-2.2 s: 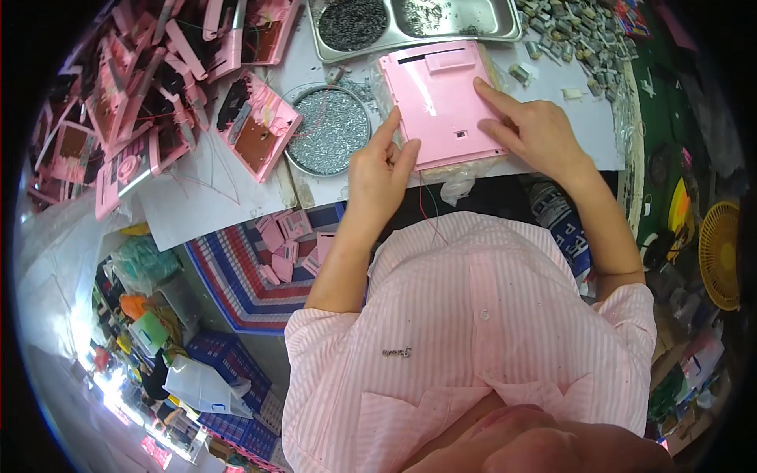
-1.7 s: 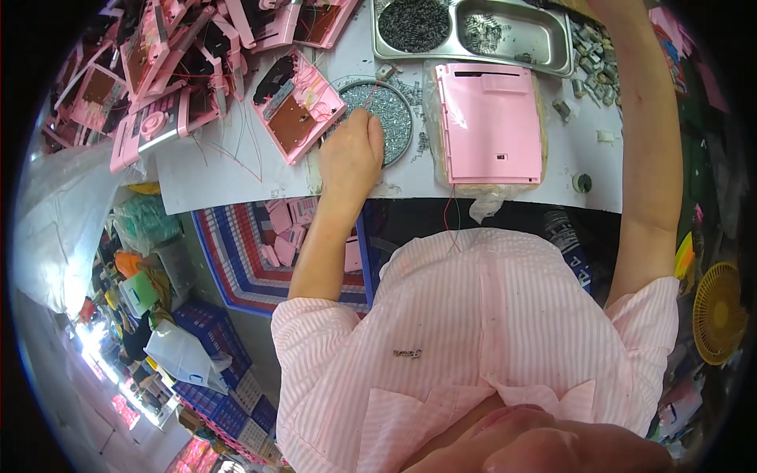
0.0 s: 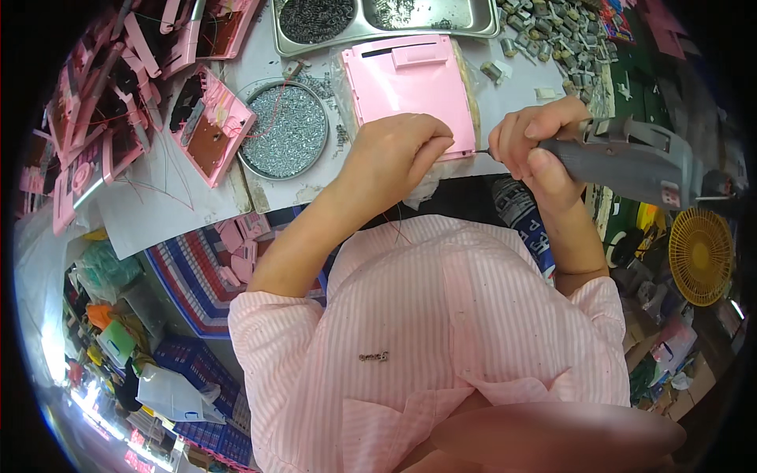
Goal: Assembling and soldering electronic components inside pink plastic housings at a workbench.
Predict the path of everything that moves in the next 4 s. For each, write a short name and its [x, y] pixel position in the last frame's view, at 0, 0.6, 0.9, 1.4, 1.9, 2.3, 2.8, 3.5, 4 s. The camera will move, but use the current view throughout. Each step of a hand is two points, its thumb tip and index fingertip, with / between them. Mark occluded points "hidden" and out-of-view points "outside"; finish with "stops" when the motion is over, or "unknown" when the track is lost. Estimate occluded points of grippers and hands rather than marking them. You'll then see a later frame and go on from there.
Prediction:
grey electric screwdriver: [615, 163] [633, 170] [629, 157] [583, 83] [603, 89] [602, 109] [602, 20] outside [418, 11]
left hand: [448, 150]/[436, 143] [464, 155]/[461, 148] [457, 142]/[458, 131] [298, 137]/[291, 138] [385, 133]/[383, 126] [433, 152]/[427, 139] [310, 140]/[304, 136] [346, 127]/[339, 123] [376, 130]/[364, 119]
right hand: [531, 163]/[536, 127] [598, 192]/[582, 140] [588, 171]/[575, 123] [488, 78]/[500, 63] [597, 119]/[559, 57] [590, 163]/[561, 92] [545, 10]/outside outside [380, 72]/[367, 35]

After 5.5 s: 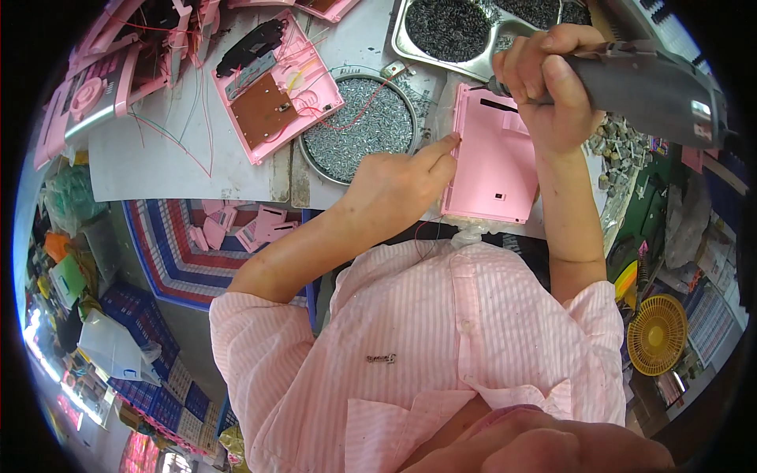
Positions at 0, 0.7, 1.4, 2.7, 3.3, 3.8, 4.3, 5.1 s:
closed pink plastic housing: [493, 157] [493, 157] [493, 157] [498, 154] [269, 275] hidden hidden hidden
grey electric screwdriver: [621, 85] [641, 205] [596, 141] [561, 292] [665, 306] [672, 203] [639, 148] [574, 78]
open pink housing with circuit board: [276, 88] [276, 88] [276, 88] [276, 88] [276, 88] [285, 100] [509, 176] [486, 154]
left hand: [442, 179]/[436, 171] [465, 165]/[461, 154] [420, 141]/[404, 145] [447, 135]/[464, 114] [242, 274]/[223, 237] [290, 171]/[276, 168] [442, 231]/[458, 228] [502, 215]/[513, 201]
right hand: [555, 69]/[551, 48] [607, 230]/[593, 170] [499, 138]/[507, 122] [458, 259]/[476, 245] [666, 363]/[680, 322] [667, 266]/[685, 215] [542, 180]/[538, 159] [539, 226]/[546, 224]

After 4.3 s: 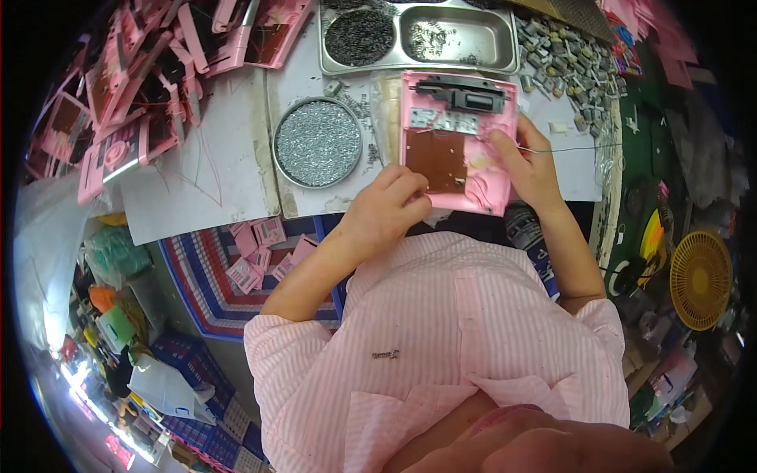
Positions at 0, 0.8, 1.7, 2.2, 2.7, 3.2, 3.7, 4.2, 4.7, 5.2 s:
grey electric screwdriver: [549, 49] [473, 27] [473, 27] [473, 27] [473, 27] [473, 27] [473, 27] [473, 27] hidden hidden
open pink housing with circuit board: [458, 142] [435, 131] stops
left hand: [414, 211]/[423, 203] [474, 185]/[478, 168] [422, 204]/[427, 193] [401, 218]/[399, 212] [397, 195]/[401, 183] [399, 200]/[402, 190] [401, 197]/[403, 185] [401, 197]/[403, 184] [400, 198]/[404, 186] [396, 203]/[400, 190]
right hand: [492, 135]/[489, 119] [503, 179]/[509, 175] [464, 209]/[453, 180] [410, 200]/[409, 186] [535, 56]/[543, 52] unknown

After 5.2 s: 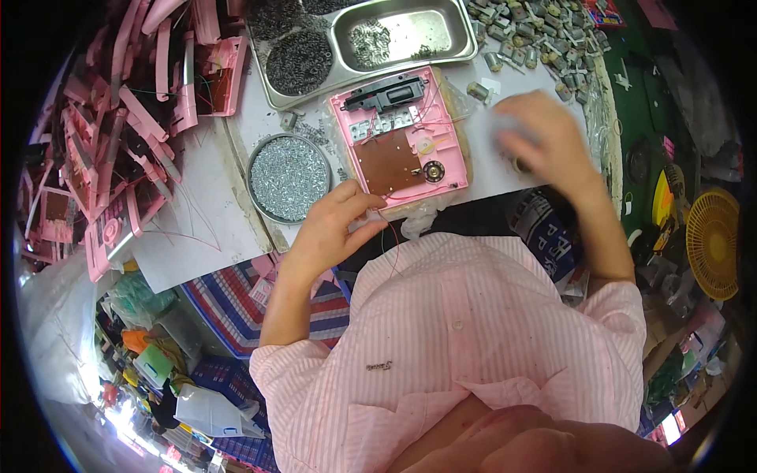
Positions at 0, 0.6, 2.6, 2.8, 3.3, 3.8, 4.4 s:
small white plastic piece: [554, 101] [571, 98] [439, 142] stops
small metal motor: hidden hidden hidden hidden [511, 66] [488, 107] [561, 122]
left hand: [378, 220]/[379, 207] [409, 17]/[399, 12] [419, 170]/[420, 164] [426, 170]/[424, 162] [424, 172]/[425, 162] [480, 133]/[472, 105] outside
right hand: [507, 138]/[505, 114] [555, 105]/[555, 90] [456, 151]/[445, 133] [447, 152]/[440, 138] [506, 75]/[502, 54] [492, 123]/[488, 100] [573, 130]/[569, 131]

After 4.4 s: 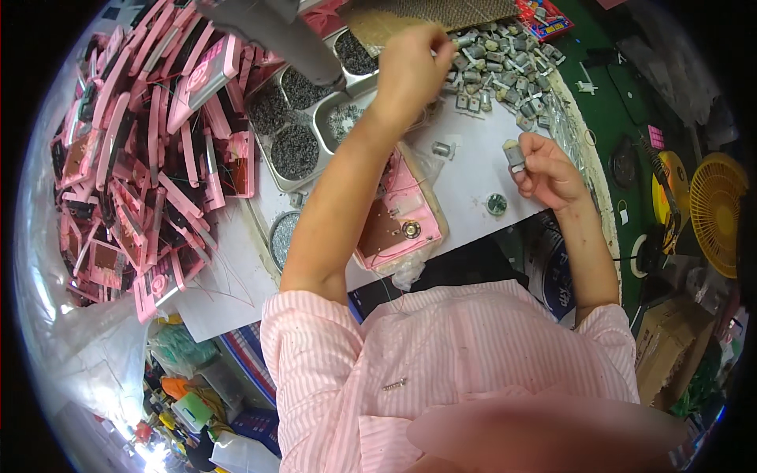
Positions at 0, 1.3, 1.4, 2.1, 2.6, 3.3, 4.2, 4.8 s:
small metal motor: [515, 155] [501, 201] [502, 200] [445, 227] [440, 245] [435, 246] [449, 230] [424, 189]
left hand: [456, 48]/[446, 45] [430, 231]/[430, 221] [430, 238]/[431, 229] [434, 247]/[420, 228] [425, 248]/[417, 235] [421, 257]/[415, 251] [407, 196]/[392, 178] [374, 201]/[366, 198]
right hand: [526, 159]/[526, 160] [510, 211]/[494, 188] [512, 211]/[495, 187] [448, 245]/[435, 213] [449, 250]/[438, 236] [440, 253]/[435, 237] [458, 235]/[453, 227] [431, 196]/[423, 177]

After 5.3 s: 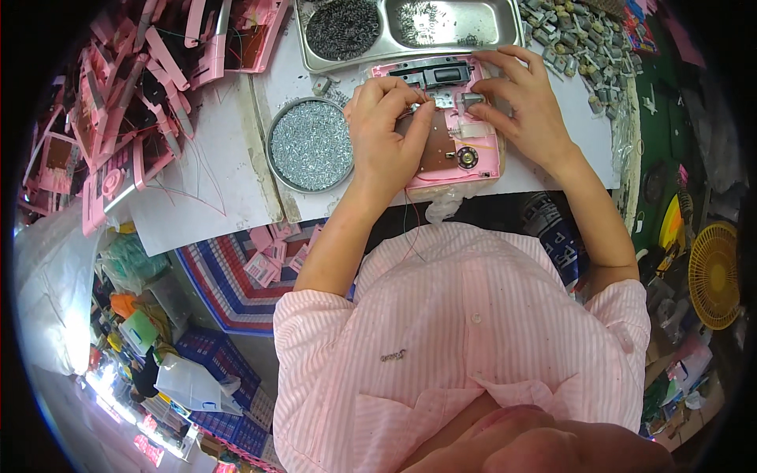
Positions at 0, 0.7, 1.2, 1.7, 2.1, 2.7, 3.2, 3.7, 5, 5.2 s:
soldering iron: hidden hidden hidden hidden hidden [683, 210] [672, 260] [683, 223] [710, 194] [711, 236]
left hand: [427, 105]/[418, 101] [432, 94]/[423, 87] [444, 100]/[441, 89] [410, 116]/[400, 99] [467, 119]/[466, 110] [441, 113]/[443, 108] [455, 109]/[452, 104] [453, 110]/[446, 106] [452, 104]/[445, 103] [445, 105]/[440, 103]
right hand: [478, 106]/[482, 89] [483, 107]/[479, 88] [450, 108]/[453, 95] [472, 113]/[478, 106] [484, 114]/[488, 107] [672, 212]/[670, 214] [681, 275]/[678, 278] [689, 233]/[687, 231] [711, 185]/[710, 186] [713, 234]/[715, 224]

